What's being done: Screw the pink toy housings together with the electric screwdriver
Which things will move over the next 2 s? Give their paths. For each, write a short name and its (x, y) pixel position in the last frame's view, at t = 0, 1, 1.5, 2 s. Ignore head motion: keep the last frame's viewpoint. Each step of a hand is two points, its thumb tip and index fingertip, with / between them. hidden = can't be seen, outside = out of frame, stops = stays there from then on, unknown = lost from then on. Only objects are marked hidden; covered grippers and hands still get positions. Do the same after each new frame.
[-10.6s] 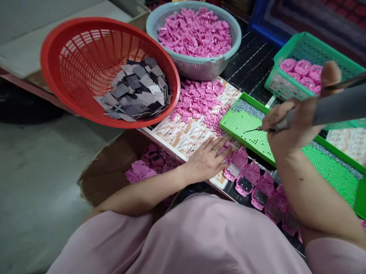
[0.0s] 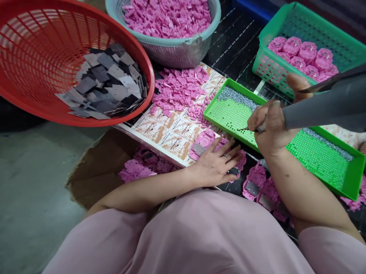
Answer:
gray electric screwdriver: (320, 109) (329, 162) (354, 151) outside
pink toy housing with gray plate: (220, 150) (222, 153) (224, 157) (226, 158)
pink toy housing with black plate: (236, 163) (236, 162) (233, 161) (230, 155)
left hand: (238, 177)/(241, 156) (238, 176)/(240, 155) (236, 173)/(238, 153) (256, 196)/(259, 170)
right hand: (268, 102)/(262, 103) (282, 155)/(310, 132) unknown

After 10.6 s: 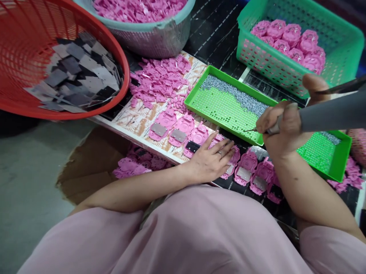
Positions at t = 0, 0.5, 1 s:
pink toy housing with blue-gray plate: (215, 146) (217, 147) (223, 153)
left hand: (231, 165)/(235, 151) (234, 167)/(237, 152) (248, 181)/(255, 161)

